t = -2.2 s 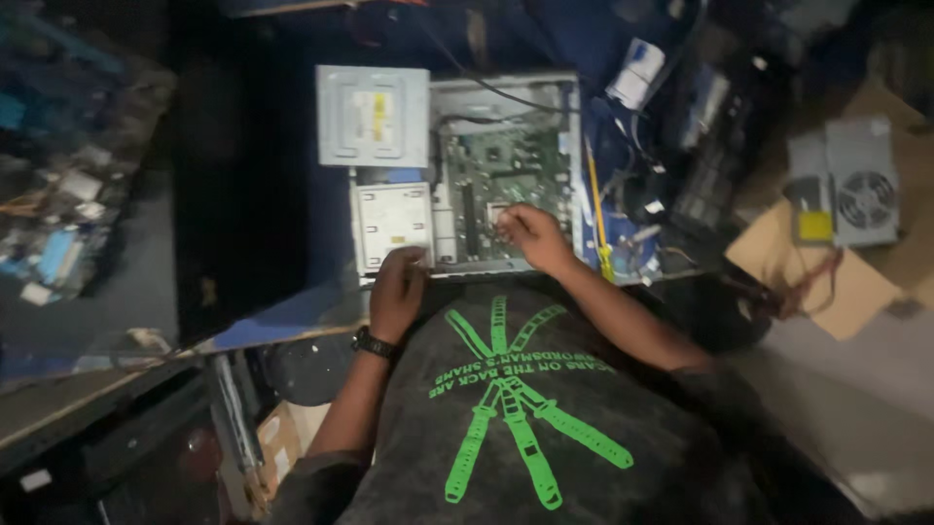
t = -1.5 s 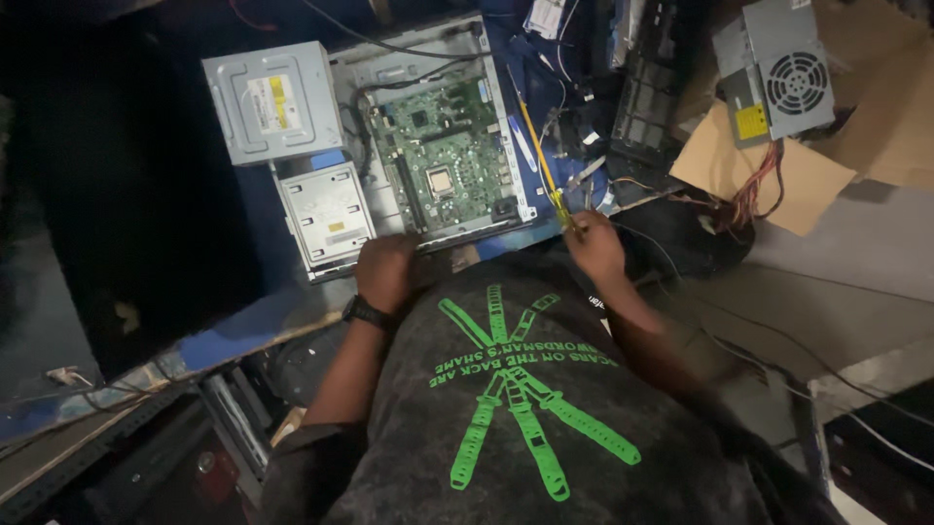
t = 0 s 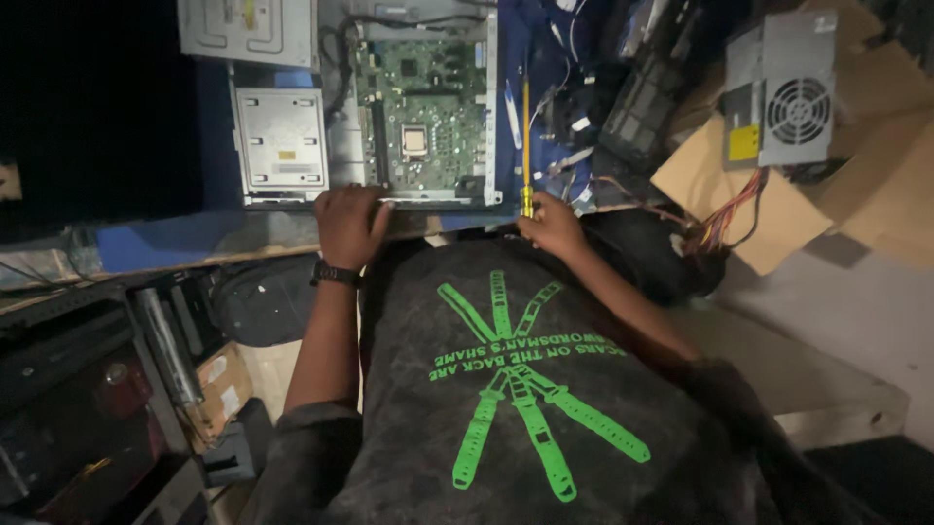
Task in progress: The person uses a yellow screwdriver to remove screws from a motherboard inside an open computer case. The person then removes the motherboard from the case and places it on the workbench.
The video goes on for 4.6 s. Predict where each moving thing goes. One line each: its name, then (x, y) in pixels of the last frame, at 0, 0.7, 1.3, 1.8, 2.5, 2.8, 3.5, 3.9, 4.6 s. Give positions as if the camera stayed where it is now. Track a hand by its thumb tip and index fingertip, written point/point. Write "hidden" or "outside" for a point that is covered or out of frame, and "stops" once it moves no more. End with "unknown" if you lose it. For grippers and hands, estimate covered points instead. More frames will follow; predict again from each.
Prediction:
long yellow screwdriver: (527, 150) (508, 122) (548, 165) (596, 197) (584, 199) (577, 212) (487, 217) (422, 232) (410, 268)
small metal screw: hidden hidden hidden hidden hidden hidden (405, 103) (310, 141) (324, 171)
left hand: (389, 205)/(381, 193) (368, 221)/(354, 201) (458, 137)/(459, 127) (526, 64)/(523, 68) (531, 75)/(525, 83) (540, 67)/(526, 84) (392, 124)/(401, 109) (296, 145)/(302, 127) (311, 171)/(316, 158)
right hand: (520, 218)/(525, 214) (493, 219)/(502, 199) (547, 241)/(547, 246) (594, 266)/(591, 274) (585, 270)/(583, 282) (578, 285)/(575, 296) (516, 286)/(516, 291) (459, 289)/(465, 292) (440, 325)/(448, 333)

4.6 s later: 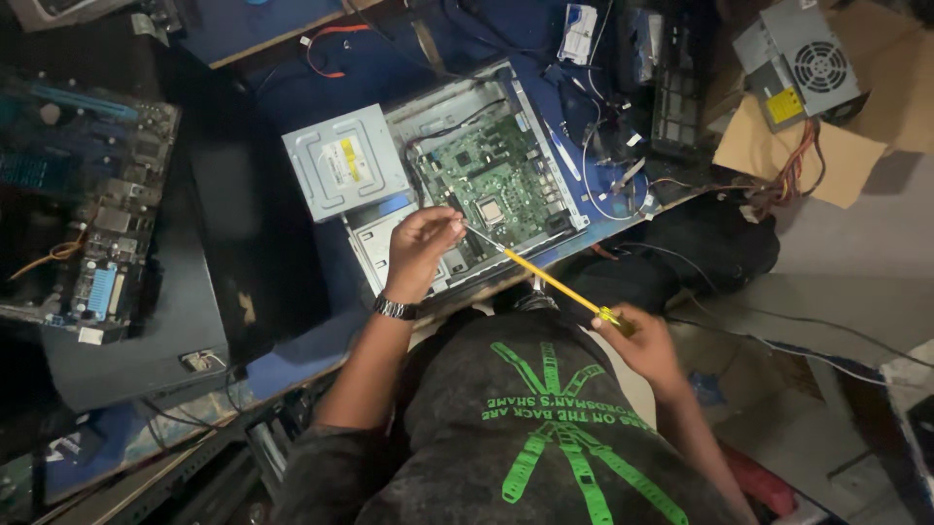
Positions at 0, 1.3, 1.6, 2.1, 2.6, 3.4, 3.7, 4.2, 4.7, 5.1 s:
long yellow screwdriver: (552, 281) (558, 209) (588, 183) (568, 196) (534, 211) (525, 222) (526, 222) (526, 234) (523, 235) (536, 232)
small metal screw: (463, 222) (434, 197) (462, 182) (503, 204) hidden hidden hidden hidden hidden hidden
left hand: (454, 225)/(453, 214) (428, 202)/(422, 202) (468, 195)/(457, 187) (492, 233)/(476, 222) (504, 232)/(508, 222) (503, 238)/(507, 230) (502, 240)/(506, 233) (493, 209)/(471, 211) (479, 207)/(468, 211) (461, 200)/(439, 200)
right hand: (596, 322)/(603, 328) (645, 232)/(648, 217) (663, 206)/(674, 180) (606, 214)/(604, 182) (540, 220)/(535, 189) (530, 230)/(528, 200) (532, 231)/(529, 205) (525, 255)/(547, 228) (550, 259)/(532, 246) (527, 246)/(542, 222)

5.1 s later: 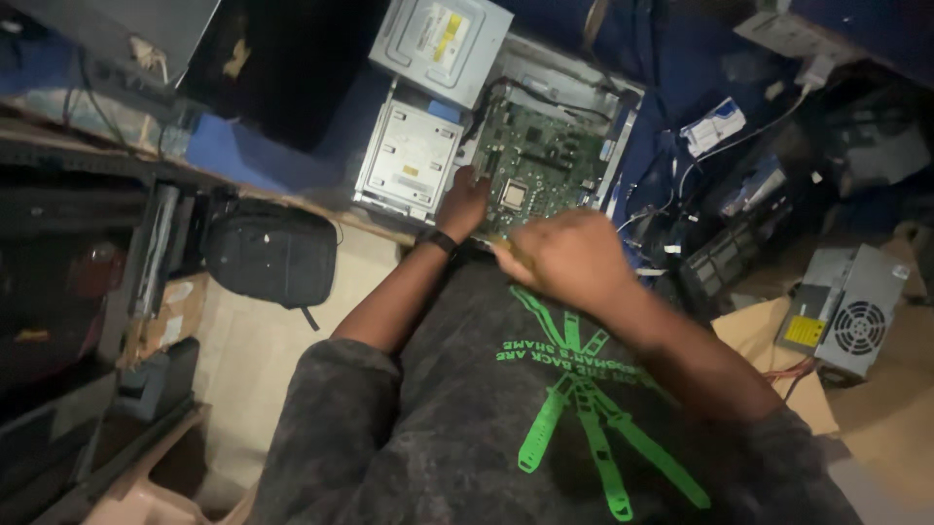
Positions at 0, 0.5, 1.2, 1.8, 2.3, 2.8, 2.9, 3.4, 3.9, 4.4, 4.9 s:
long yellow screwdriver: (514, 251) (535, 224) (514, 244) hidden hidden hidden (506, 253) (503, 240) (511, 234) (493, 243) (498, 247)
left hand: (486, 175)/(470, 159) (505, 238)/(512, 224) (509, 260)/(531, 236) (508, 266)/(539, 231) (510, 272)/(544, 233) (502, 260)/(538, 238) (501, 270)/(529, 254) (498, 255)/(534, 243) (497, 256)/(531, 237) (508, 273)/(526, 252) (511, 272)/(535, 252)
right hand: (496, 254)/(527, 248) (501, 224)/(543, 206) (516, 277)/(518, 239) (487, 270)/(518, 249) (498, 261)/(525, 246) (507, 262)/(517, 245) (501, 248)/(525, 252) (505, 245)/(536, 268) (496, 248)/(531, 256) (493, 234)/(522, 243) (507, 256)/(545, 277)

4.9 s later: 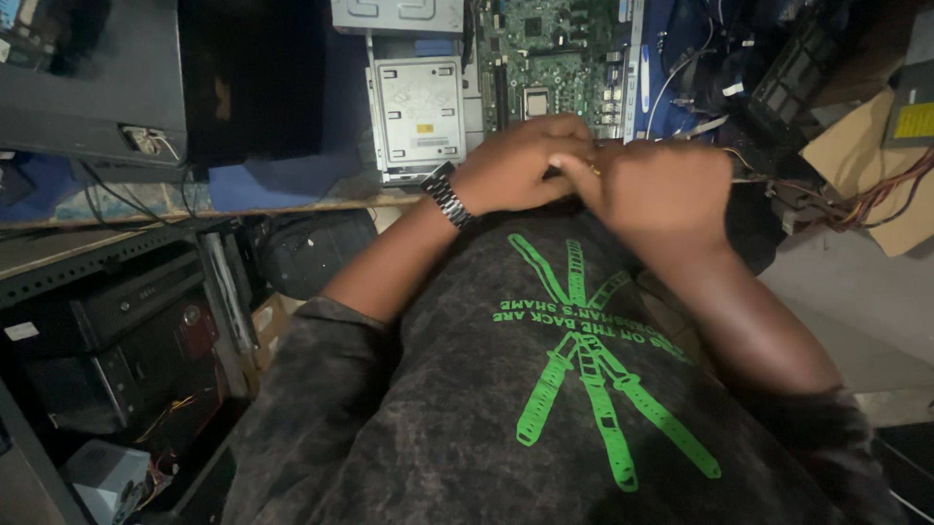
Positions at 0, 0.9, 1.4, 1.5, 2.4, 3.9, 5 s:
long yellow screwdriver: (561, 169) (577, 172) (595, 171) (593, 171) (583, 176) (633, 165) (760, 148)
left hand: (579, 187)/(599, 156) (531, 119)/(527, 97) (512, 102)/(498, 98) (508, 104)/(496, 107) (508, 112)/(498, 123) (514, 140)/(512, 97) (614, 46)/(623, 42)
right hand: (574, 175)/(621, 179) (568, 191)/(580, 165) (605, 200)/(613, 177) (602, 204)/(611, 180) (586, 212)/(596, 189) (667, 188)/(676, 173) (858, 177)/(860, 181)

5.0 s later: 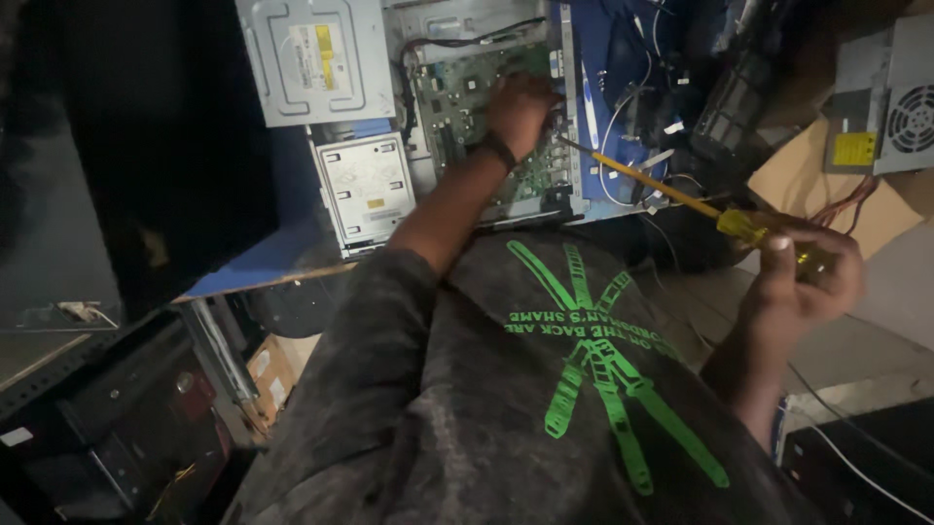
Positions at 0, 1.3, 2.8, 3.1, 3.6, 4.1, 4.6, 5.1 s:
long yellow screwdriver: (693, 204) (695, 184) (693, 179) (696, 176) (694, 174) (689, 184) (672, 177) (608, 207)
left hand: (553, 95)/(562, 89) (479, 108)/(428, 71) (462, 142)/(450, 108) (471, 141)/(452, 105) (483, 132)/(442, 102) (456, 155)/(458, 168) (448, 162)/(436, 151) (460, 166)/(440, 144)
right hand: (785, 234)/(788, 235) (800, 224)/(807, 221) (799, 212)/(802, 216) (799, 213)/(804, 211) (806, 213)/(805, 213) (790, 208)/(794, 209) (767, 190)/(777, 192) (671, 227)/(691, 221)

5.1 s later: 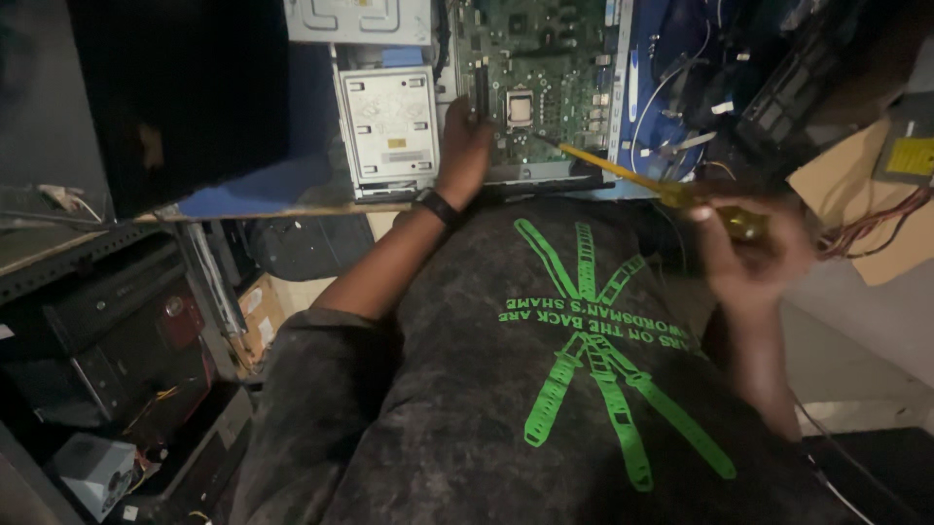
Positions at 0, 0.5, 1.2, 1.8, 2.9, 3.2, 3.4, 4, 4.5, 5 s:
long yellow screwdriver: (642, 181) (583, 203) (571, 200) (538, 204) hidden hidden hidden (531, 206) (604, 236) (737, 173)
left hand: (486, 121)/(468, 94) (464, 140)/(473, 122) (471, 138)/(476, 123) (522, 217)/(537, 191) (542, 197)/(551, 147) (540, 201)/(552, 153) (547, 219)/(555, 179) (534, 215)/(548, 179) (594, 243)/(598, 229) (673, 39)/(695, 19)
right hand: (705, 211)/(729, 207) (619, 218)/(628, 209) (599, 214)/(609, 204) (509, 219)/(558, 205) (533, 246)/(559, 201) (544, 224)/(566, 190) (530, 222)/(550, 202) (529, 224)/(546, 210) (649, 299)/(674, 277) (699, 252)/(694, 261)

